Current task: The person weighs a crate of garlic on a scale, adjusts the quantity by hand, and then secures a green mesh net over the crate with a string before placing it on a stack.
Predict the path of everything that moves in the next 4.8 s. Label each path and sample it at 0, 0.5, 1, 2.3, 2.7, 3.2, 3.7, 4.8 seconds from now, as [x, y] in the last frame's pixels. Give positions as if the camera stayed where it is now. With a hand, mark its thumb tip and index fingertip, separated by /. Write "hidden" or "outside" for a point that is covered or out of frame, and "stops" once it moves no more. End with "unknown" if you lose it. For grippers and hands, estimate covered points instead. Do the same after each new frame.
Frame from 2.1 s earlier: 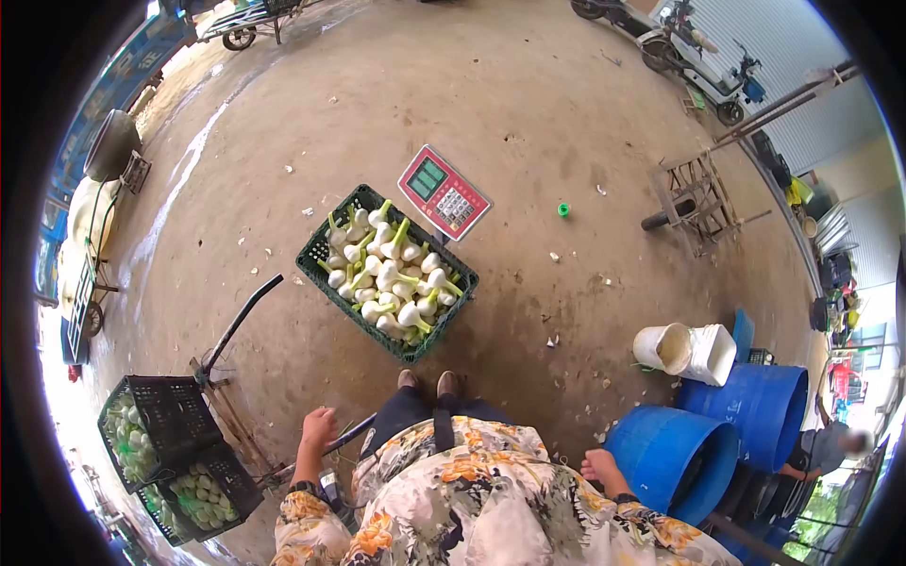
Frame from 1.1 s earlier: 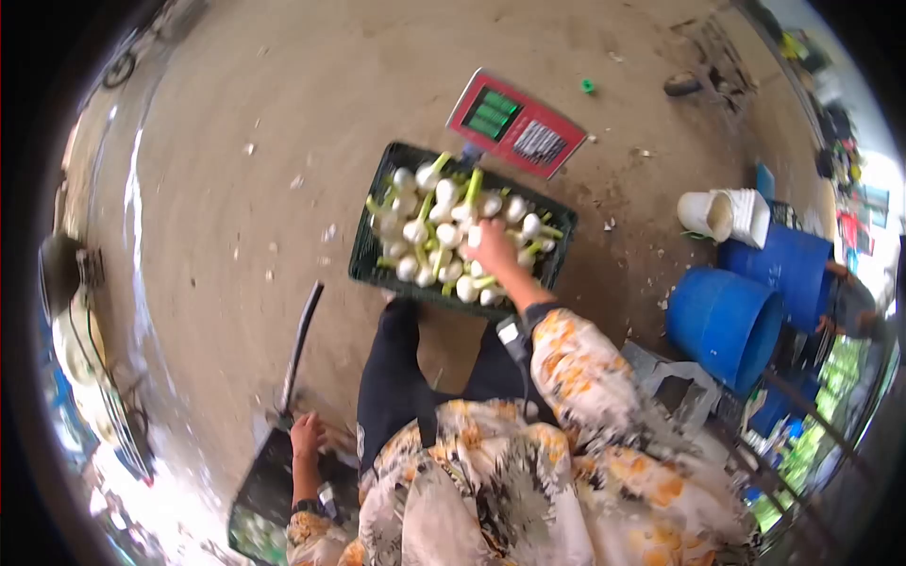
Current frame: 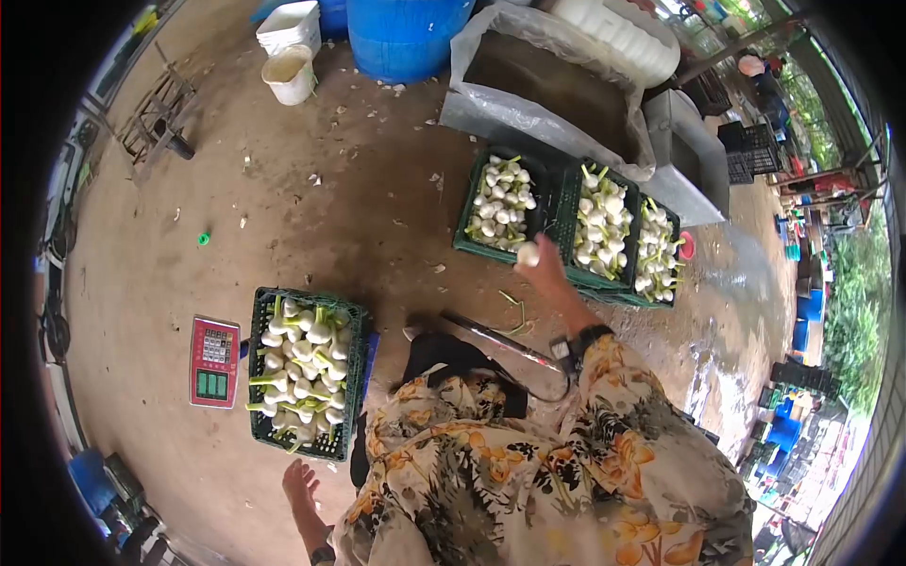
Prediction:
green mesh net: [306, 372] [306, 372] [306, 372] [306, 372] [306, 372] [301, 381] [282, 376] [278, 396]
left hand: [297, 463]/[298, 459] [276, 408]/[272, 408] [286, 397]/[274, 390] [266, 397]/[254, 392] [255, 446]/[270, 441] [249, 430]/[269, 432] [246, 431]/[263, 429] [290, 466]/[278, 473]
right hand: [518, 265]/[539, 236] [384, 332]/[378, 320] [310, 350]/[297, 335] [267, 331]/[254, 319] [261, 273]/[273, 288] [258, 295]/[272, 298] [248, 331]/[258, 315] [283, 273]/[286, 261]

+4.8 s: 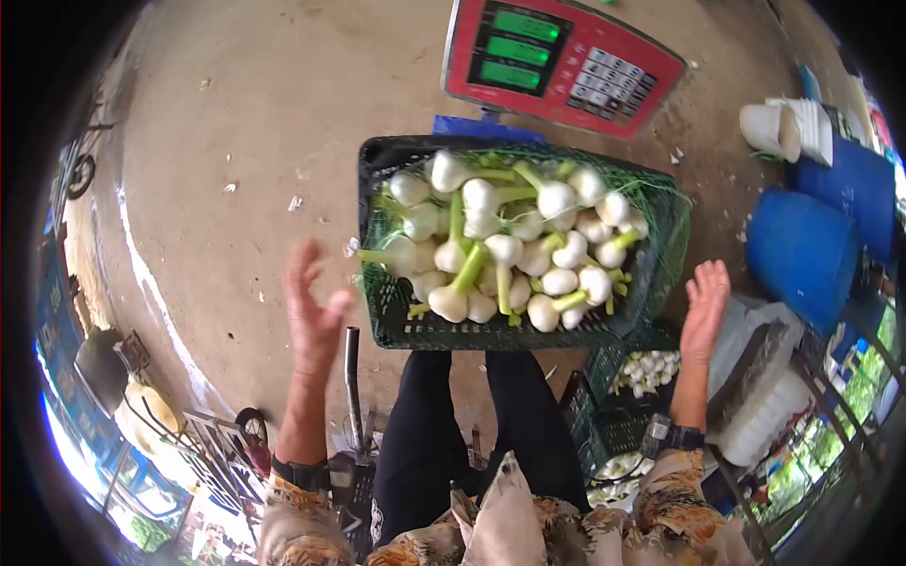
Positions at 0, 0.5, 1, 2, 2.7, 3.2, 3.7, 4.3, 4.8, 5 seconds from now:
green mesh net: [521, 248] [519, 249] [532, 270] [535, 276] [646, 340] [650, 341] hidden [592, 316] [677, 359] [667, 335]
pale green drawstring: hidden hidden hidden hidden [793, 387] [780, 425] hidden hidden hidden hidden
left hand: [351, 288]/[308, 241] [346, 302]/[357, 295] [388, 299]/[386, 300] [322, 399]/[320, 393] [606, 307]/[611, 287] [596, 304]/[605, 290] [725, 474]/[728, 447] [597, 323]/[591, 338] [686, 412]/[676, 378] [661, 374]/[653, 357]
right hand: [725, 288]/[717, 262] [662, 311]/[643, 306] [609, 287]/[614, 295] [512, 145]/[520, 141] unknown

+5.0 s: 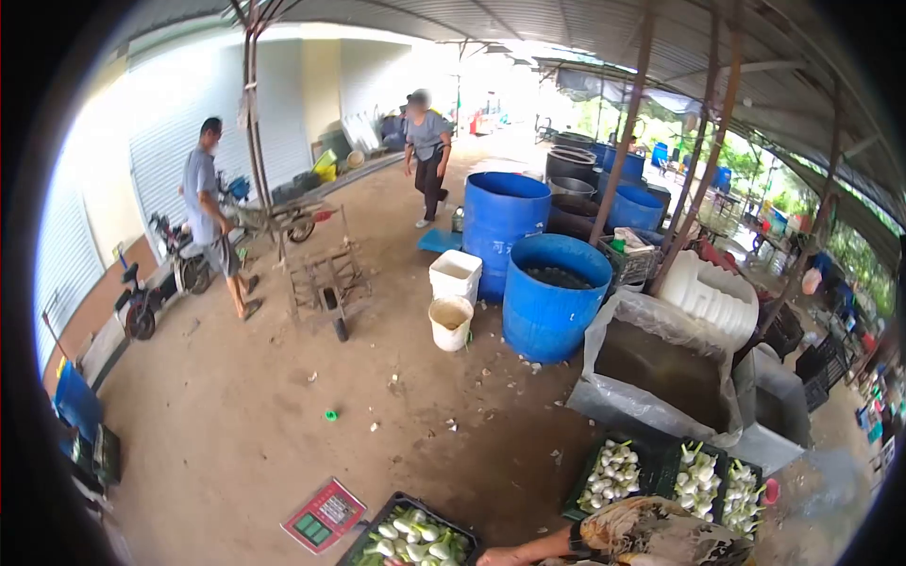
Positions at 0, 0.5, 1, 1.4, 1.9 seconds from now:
green mesh net: [413, 541] [384, 565] stops
pale green drawstring: hidden outside outside outside [403, 556]
left hand: [429, 549]/[429, 547] [384, 564]/[385, 562] outside/[400, 553] outside/[415, 565] outside
right hand: outside outside outside outside/[400, 556] [406, 551]/[410, 547]

